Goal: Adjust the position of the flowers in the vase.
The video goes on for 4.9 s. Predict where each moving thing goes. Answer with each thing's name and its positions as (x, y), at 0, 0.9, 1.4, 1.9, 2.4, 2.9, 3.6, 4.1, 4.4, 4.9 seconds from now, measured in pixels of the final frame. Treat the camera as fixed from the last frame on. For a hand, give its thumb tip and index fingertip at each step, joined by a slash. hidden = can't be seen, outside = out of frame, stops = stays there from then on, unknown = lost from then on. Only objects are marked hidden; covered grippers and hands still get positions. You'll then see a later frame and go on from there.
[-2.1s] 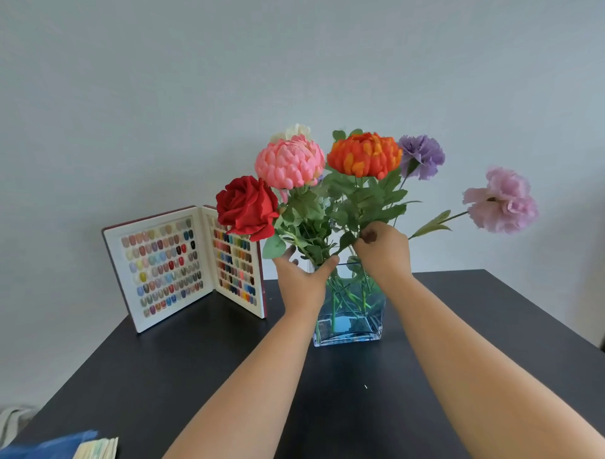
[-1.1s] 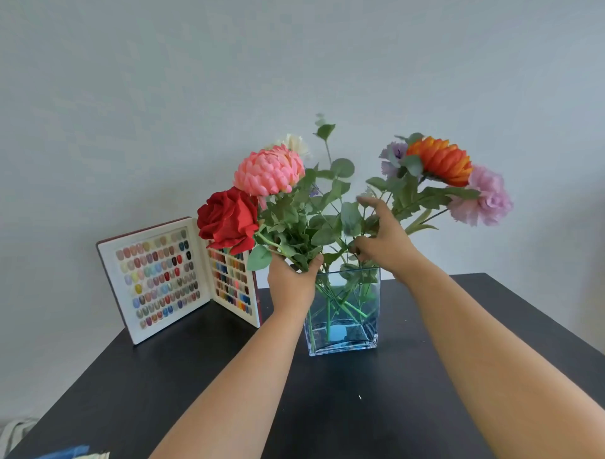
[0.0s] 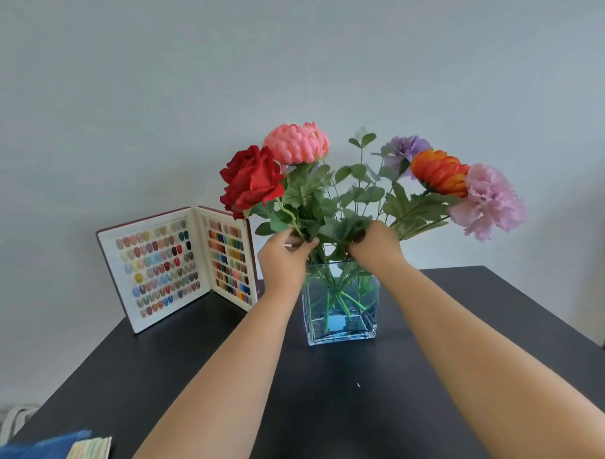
bouquet of mixed flowers: (345, 189) (342, 189) (345, 187) (347, 189) (353, 197) (355, 198) (343, 191) (346, 194) (347, 195) (216, 231)
left hand: (316, 239)/(304, 245) (310, 238)/(303, 230) (317, 241)/(317, 248) (316, 240)/(317, 245) (310, 253)/(296, 250) (320, 261)/(298, 243) (315, 246)/(315, 239) (307, 258)/(291, 247) (301, 253)/(296, 242) (173, 325)/(183, 316)
right hand: (354, 242)/(355, 246) (350, 223)/(358, 221) (353, 224)/(363, 226) (365, 227)/(375, 236) (387, 238)/(396, 251) (375, 247)/(385, 237) (360, 232)/(358, 238) (374, 248)/(375, 240) (377, 249)/(377, 241) (288, 328)/(270, 335)

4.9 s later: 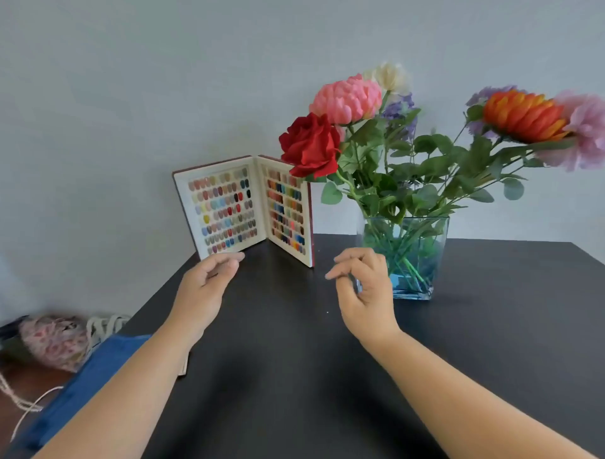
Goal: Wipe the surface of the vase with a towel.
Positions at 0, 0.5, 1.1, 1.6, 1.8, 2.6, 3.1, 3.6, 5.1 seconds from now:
blue folded towel: (90, 383) (90, 383) (90, 383) (70, 417) (81, 412) (384, 292) (414, 242) (402, 243) (439, 239)
left hand: (236, 261)/(245, 254) (124, 360)/(135, 342) (98, 393)/(101, 360) (97, 403)/(108, 378) (107, 392)/(114, 375) (343, 274)/(340, 244) (365, 225)/(350, 207) (374, 228)/(362, 213) (369, 218)/(370, 207)
right hand: (343, 276)/(326, 279) (170, 359)/(149, 364) (105, 407)/(130, 352) (112, 402)/(118, 398) (133, 382)/(132, 383) (413, 293)/(392, 270) (424, 262)/(403, 244) (409, 268)/(387, 248) (452, 261)/(433, 239)

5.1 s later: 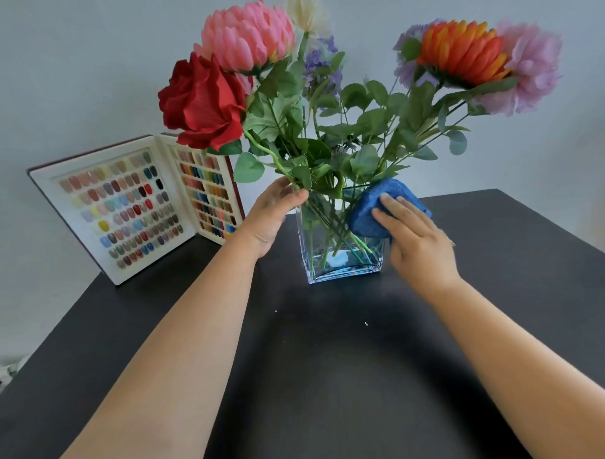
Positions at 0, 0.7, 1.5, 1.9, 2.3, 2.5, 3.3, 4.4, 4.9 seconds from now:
blue folded towel: (388, 210) (334, 256) (390, 245) (387, 253) (392, 211) (391, 261) (342, 243) (377, 275) (332, 286)
right hand: (403, 231)/(380, 209) (340, 283)/(323, 280) (406, 268)/(375, 250) (402, 275)/(372, 260) (406, 235)/(384, 214) (406, 275)/(377, 258) (352, 264)/(326, 250) (389, 281)/(363, 275) (331, 289)/(316, 284)

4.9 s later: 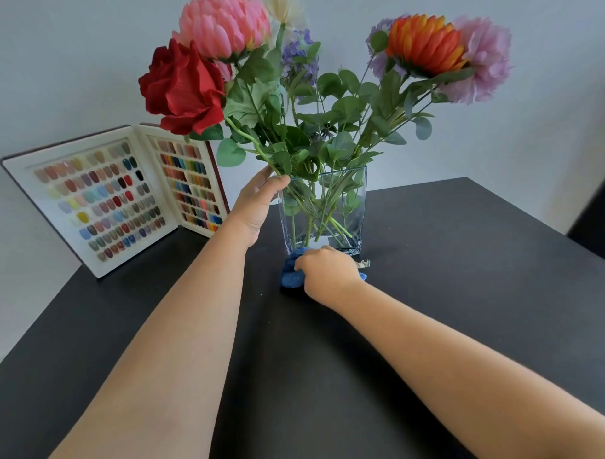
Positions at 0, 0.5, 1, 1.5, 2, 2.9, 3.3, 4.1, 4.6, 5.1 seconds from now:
blue folded towel: (314, 270) (352, 263) (363, 255) (312, 226) (308, 219) (364, 205) (317, 213) (338, 223) (375, 198) (358, 255)
right hand: (313, 272)/(299, 268) (344, 263)/(332, 259) (368, 256)/(350, 249) (317, 246)/(296, 236) (309, 237)/(291, 230) (371, 225)/(353, 201) (317, 228)/(300, 220) (343, 242)/(322, 237) (388, 211)/(363, 197) (354, 262)/(340, 263)

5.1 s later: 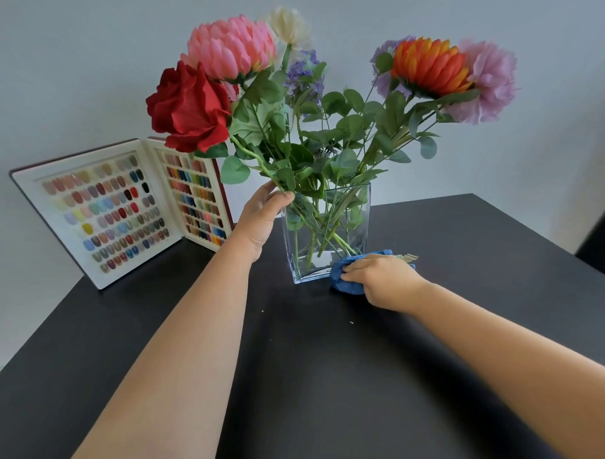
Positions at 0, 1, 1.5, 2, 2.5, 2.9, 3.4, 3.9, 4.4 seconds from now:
bouquet of mixed flowers: (325, 114) (325, 114) (317, 102) (319, 103) (317, 101) (319, 105) (315, 101) (316, 104) (323, 113)
rectangular glass vase: (326, 234) (326, 234) (323, 223) (323, 222) (323, 222) (323, 223) (320, 220) (321, 221) (328, 231)
blue folded towel: (363, 272) (374, 274) (361, 289) (339, 283) (338, 283) (356, 278) (338, 280) (347, 288) (354, 302)
left hand: (292, 190)/(291, 180) (294, 193)/(291, 182) (300, 186)/(283, 176) (296, 185)/(281, 176) (297, 185)/(281, 175) (298, 187)/(282, 176) (296, 182)/(279, 174) (296, 186)/(282, 175) (300, 198)/(287, 179)
right hand: (358, 279)/(344, 279) (381, 275)/(359, 272) (376, 291)/(346, 287) (336, 282)/(322, 278) (319, 281)/(320, 285) (351, 274)/(341, 266) (314, 277)/(313, 279) (358, 274)/(326, 283) (370, 293)/(345, 278)

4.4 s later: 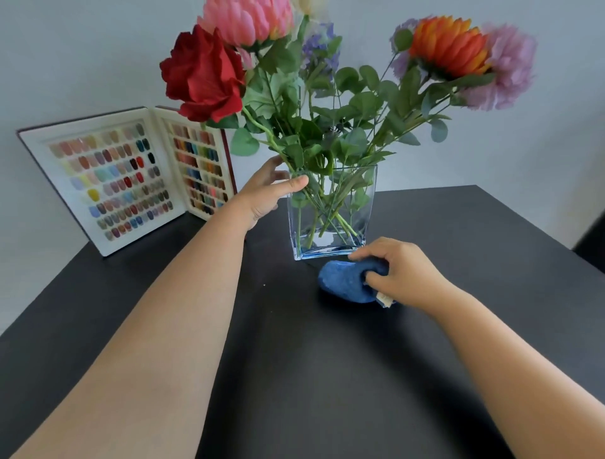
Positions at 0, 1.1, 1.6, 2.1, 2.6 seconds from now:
blue folded towel: (354, 281) (337, 272) (202, 303) outside outside
left hand: (308, 176)/(294, 158) (320, 268)/(303, 259) (155, 313)/(164, 292) outside outside
right hand: (371, 273)/(348, 257) (352, 251)/(357, 243) (233, 256)/(239, 232) (42, 400)/(34, 378) outside

